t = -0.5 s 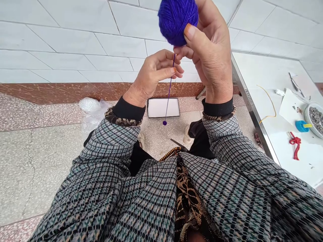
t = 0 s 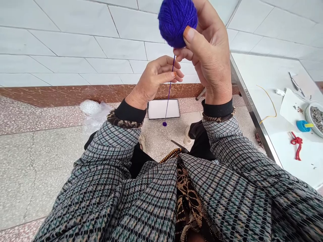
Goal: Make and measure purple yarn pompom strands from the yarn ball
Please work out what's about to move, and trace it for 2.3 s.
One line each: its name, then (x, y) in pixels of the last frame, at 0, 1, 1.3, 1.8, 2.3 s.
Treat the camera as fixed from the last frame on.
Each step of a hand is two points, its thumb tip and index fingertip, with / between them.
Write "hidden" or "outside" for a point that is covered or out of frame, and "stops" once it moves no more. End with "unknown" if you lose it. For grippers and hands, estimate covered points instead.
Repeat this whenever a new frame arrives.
purple yarn ball: hidden (189, 41) (186, 92) (175, 102) (179, 81)
small purple pompom on a yarn strand: hidden (167, 123) (163, 127) (157, 129) (165, 123)
left hand: (182, 71)/(177, 71) (180, 84)/(175, 89) (174, 85)/(167, 90) (171, 96)/(164, 99) (177, 105)/(173, 108)

